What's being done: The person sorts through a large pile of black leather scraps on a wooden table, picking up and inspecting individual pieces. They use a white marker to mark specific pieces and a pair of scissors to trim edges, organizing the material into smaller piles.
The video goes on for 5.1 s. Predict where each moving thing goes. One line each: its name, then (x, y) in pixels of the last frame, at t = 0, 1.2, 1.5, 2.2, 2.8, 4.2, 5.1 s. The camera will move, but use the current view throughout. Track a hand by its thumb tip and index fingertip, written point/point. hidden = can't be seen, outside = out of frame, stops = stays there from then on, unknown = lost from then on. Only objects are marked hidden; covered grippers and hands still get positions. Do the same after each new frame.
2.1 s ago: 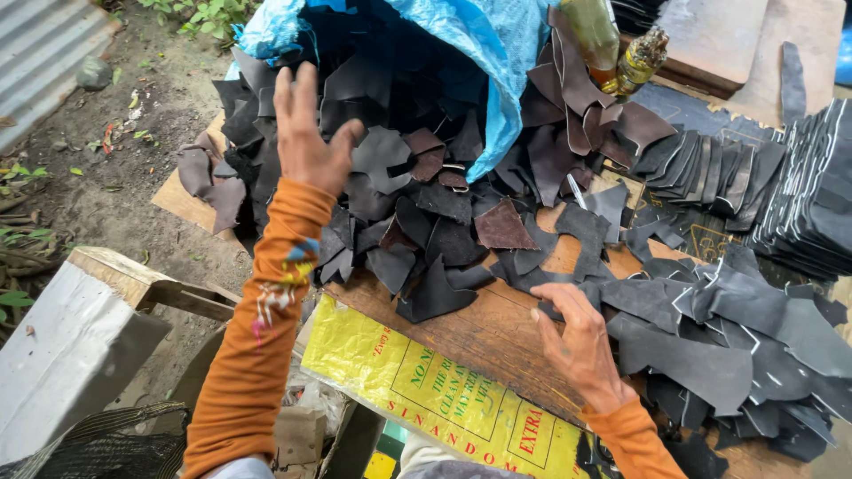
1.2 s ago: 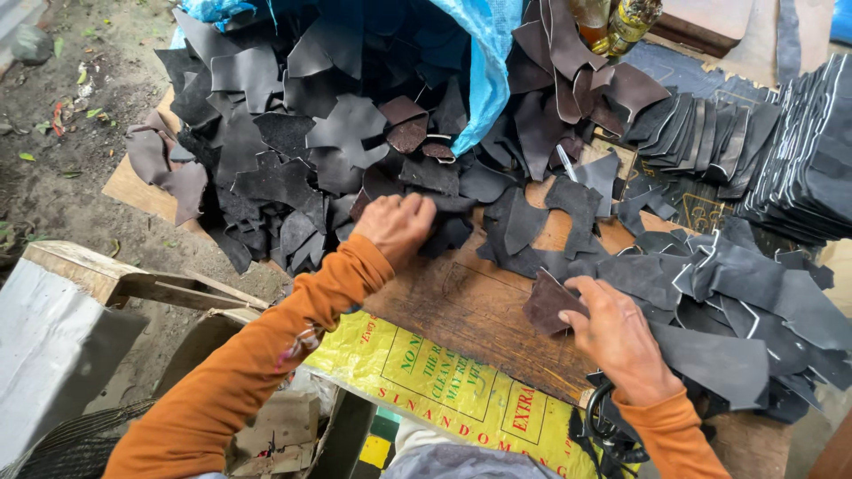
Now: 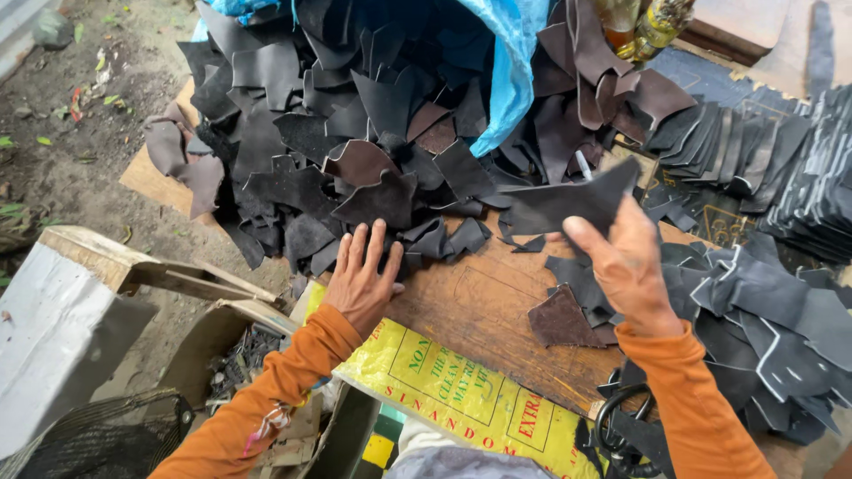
white marker pen: (583, 165) (583, 165) (583, 165) (628, 161) (685, 155) (480, 284) (486, 277)
notched black leather scrap: (608, 226) (608, 226) (608, 226) (608, 226) (608, 226) (497, 351) hidden
angular dark grey leather scrap: hidden hidden (621, 297) (621, 297) (621, 297) (621, 297) (647, 226)
bundle of white-edged black leather scraps: (752, 326) (752, 326) (748, 354) (761, 332) (778, 341) stops
flared dark grey leather scrap: (739, 376) (739, 376) (741, 441) (680, 414) stops
left hand: (396, 288)/(398, 245) (603, 367)/(607, 311) (653, 392)/(650, 328) (611, 194)/(622, 192) (681, 139)/(680, 136) (495, 319)/(500, 311) (497, 299)/(493, 276)
right hand: (567, 228)/(570, 209) outside (720, 354)/(775, 308) (734, 354)/(786, 307) (738, 350)/(795, 298) (737, 365)/(744, 340) (699, 232)/(703, 217)

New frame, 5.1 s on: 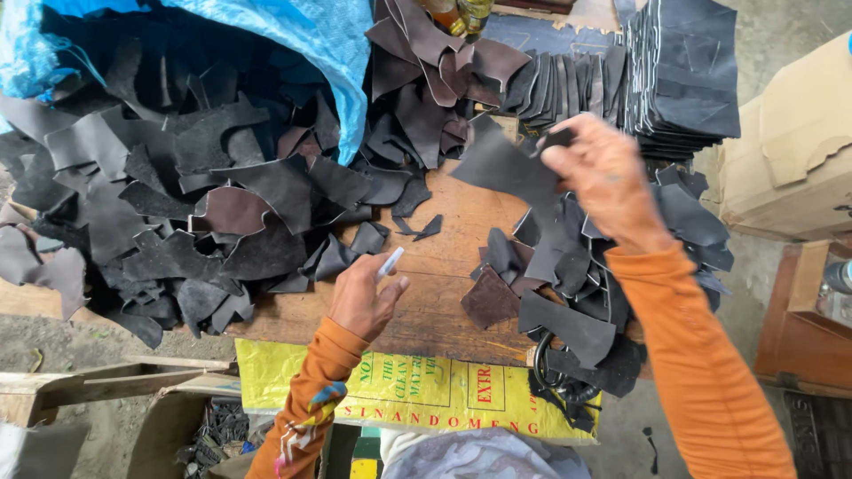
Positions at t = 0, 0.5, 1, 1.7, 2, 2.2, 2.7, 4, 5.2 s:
white marker pen: (390, 262) (403, 259) (530, 334) (517, 295) (521, 294) (527, 293) (519, 293) (550, 239) outside
reddish-brown leather scrap: (489, 299) (489, 299) (489, 299) (496, 259) stops
angular dark grey leather scrap: (506, 166) (557, 239) (566, 217) (566, 217) (566, 217) (566, 217) (566, 217) (547, 210) hidden
bundle of white-edged black leather scraps: (592, 246) (592, 246) (592, 246) (626, 243) (624, 236) (624, 236) (624, 236) (627, 237) (466, 65)
flared dark grey leather scrap: (567, 327) (567, 327) (567, 327) (566, 314) (546, 317) stops
left hand: (405, 280)/(395, 259) (418, 278)/(406, 272) (542, 357)/(550, 287) (513, 290)/(543, 260) (521, 304)/(543, 262) (527, 312)/(547, 262) (499, 302)/(534, 261) (588, 250)/(563, 265) (428, 13)/(405, 12)
right hand: (548, 158)/(548, 143) (575, 220)/(565, 173) (635, 335)/(665, 273) (624, 319)/(629, 282) (674, 365)/(676, 352) (631, 380)/(654, 351) (690, 358)/(691, 333) (663, 252)/(676, 198) (487, 77)/(517, 53)

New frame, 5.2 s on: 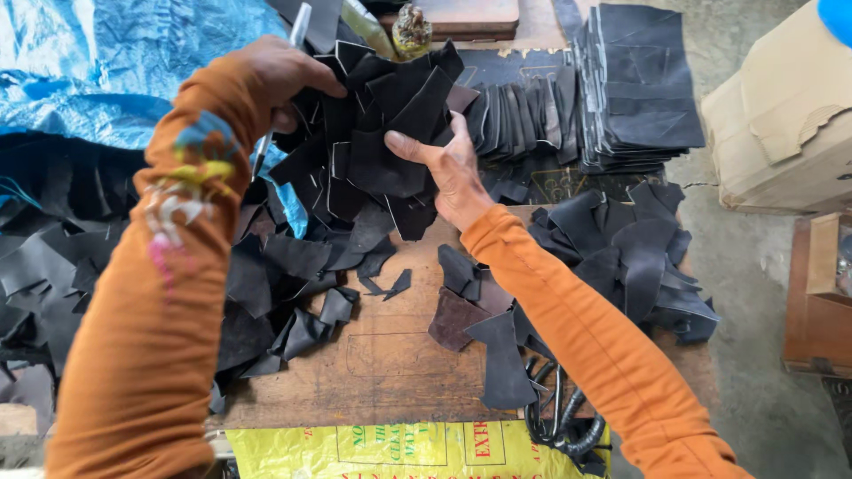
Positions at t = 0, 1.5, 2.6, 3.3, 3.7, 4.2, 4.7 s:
white marker pen: (285, 80) (474, 266) (488, 266) (355, 166) (330, 79) (431, 292) (160, 294)
reddish-brown leather scrap: (454, 319) (454, 319) (454, 319) (454, 319) (454, 319) (448, 305) (112, 221)
long tapered dark strip: hidden hidden hidden (553, 271) (551, 286) (482, 312) (480, 291)
bundle of white-edged black leather scraps: (379, 133) (382, 154) stops
small bunch of black leather scraps: (486, 279) (517, 282) (521, 291) (416, 185) (387, 126) (365, 108) (365, 108)
flared dark grey leather scrap: (503, 359) (503, 359) (503, 359) (503, 359) (503, 359) (489, 355) (487, 347)
left hand: (340, 91)/(323, 91) (497, 307)/(459, 253) (514, 310)/(489, 262) (408, 202)/(399, 154) (370, 122)/(312, 86) (437, 310)/(422, 287) (217, 278)/(168, 265)
right hand: (396, 144)/(437, 109) (528, 359)/(541, 325) (526, 325)/(544, 295) (532, 273)/(528, 249) (532, 291)/(546, 257) (490, 371)/(502, 322) (476, 340)/(478, 316)

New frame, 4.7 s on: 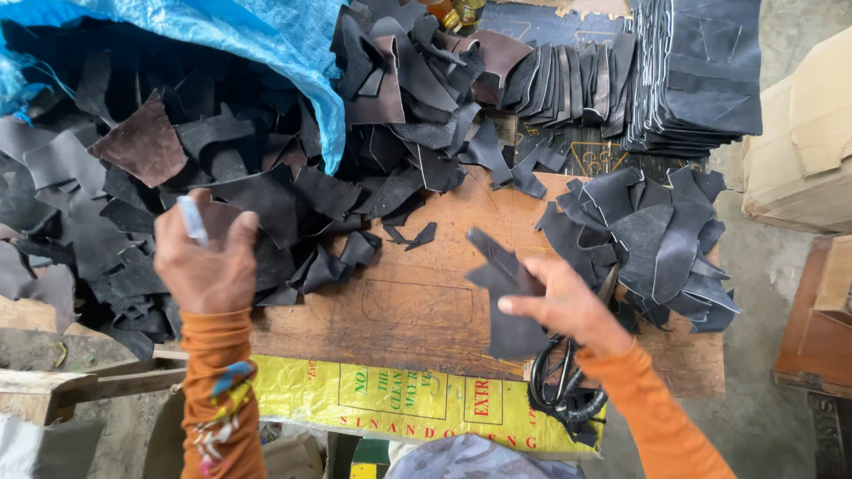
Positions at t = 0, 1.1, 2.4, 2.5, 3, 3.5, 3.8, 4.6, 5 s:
white marker pen: (192, 220) (470, 219) (617, 176) (619, 171) (356, 121) (416, 126) (408, 143) (404, 144) (393, 152)
reddish-brown leather scrap: (141, 142) (164, 142) stops
long tapered dark strip: (503, 259) (484, 302) stops
bundle of broad black leather scraps: (642, 237) (642, 237) (696, 219) (707, 213) (474, 123) (393, 66) (387, 81) (390, 92) (381, 92)
row of stacked cut leather pieces: (567, 84) (567, 84) (567, 84) (567, 84) (567, 84) (567, 84) (581, 75) (592, 78) (585, 70)
left hand: (248, 211)/(201, 191) (496, 243)/(487, 226) (653, 215)/(627, 188) (659, 215)/(632, 190) (440, 148)/(407, 127) (400, 128)/(398, 94) (395, 152)/(396, 119) (393, 153)/(392, 117) (385, 155)/(384, 109)
right hand: (501, 304)/(504, 282) (728, 245)/(769, 237) (700, 238)/(709, 217) (714, 238)/(721, 214) (505, 154)/(512, 114) (408, 110)/(433, 52) (527, 84)/(522, 80) (550, 105)/(539, 83) (620, 83)/(610, 84)

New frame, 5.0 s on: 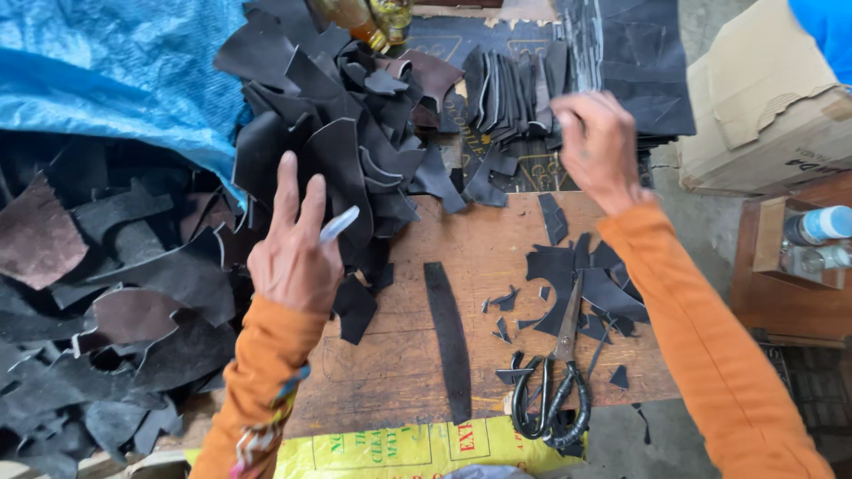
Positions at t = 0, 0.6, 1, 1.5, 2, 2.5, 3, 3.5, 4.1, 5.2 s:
white marker pen: (338, 224) (514, 181) (490, 178) (517, 227) (483, 214) (421, 314) (525, 265) (574, 253) (469, 211) (455, 288)
narrow curled black leather scrap: hidden (677, 240) (753, 295) (692, 289) (553, 267) (425, 383) (410, 346) stops
jagged black leather offcut: (489, 177) (507, 180) (543, 194) (543, 215) (538, 215) stops
few curved black leather offcuts: (612, 282) (612, 282) (612, 282) (612, 282) (612, 282) (650, 294) (661, 296) (654, 304) (692, 265) (496, 281)
spiky black leather offcut: (552, 279) (552, 279) (552, 279) (552, 279) (552, 279) (552, 279) (552, 279) (572, 282) (525, 249) (489, 309)
left hand: (330, 227)/(320, 182) (507, 193)/(491, 179) (530, 207)/(523, 199) (546, 248)/(536, 236) (530, 239)/(527, 231) (431, 346)/(426, 334) (527, 280)/(529, 262) (560, 271)/(561, 249) (517, 248)/(511, 228) (495, 313)/(484, 278)
right hand: (557, 116)/(548, 116) (648, 206)/(651, 187) (736, 282)/(736, 269) (674, 291)/(675, 277) (545, 330)/(542, 323) (644, 327)/(651, 315) (695, 314)/(723, 295) (664, 321)/(677, 284) (720, 290)/(719, 272) (507, 295)/(508, 277)

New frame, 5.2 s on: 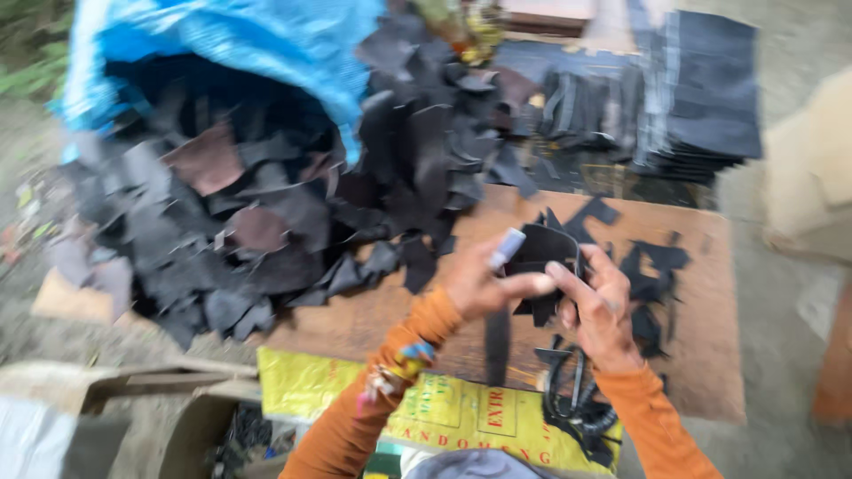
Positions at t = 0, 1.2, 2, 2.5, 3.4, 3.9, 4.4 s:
white marker pen: (506, 249) hidden (612, 375) (416, 318) (502, 360) (517, 409) (525, 337)
black-handled scissors: (575, 373) (575, 373) (592, 357) (440, 313) (510, 359) (537, 403) (533, 328)
bunch of tiny black leather trimmings: (650, 286) (650, 286) (650, 286) (627, 318) (671, 331) (662, 412) hidden
right hand: (552, 269)/(556, 256) (696, 291)/(702, 281) (641, 205)/(619, 191) (648, 297)/(609, 271) (667, 263)/(661, 234) (678, 441)/(641, 399) (622, 427)/(604, 389)

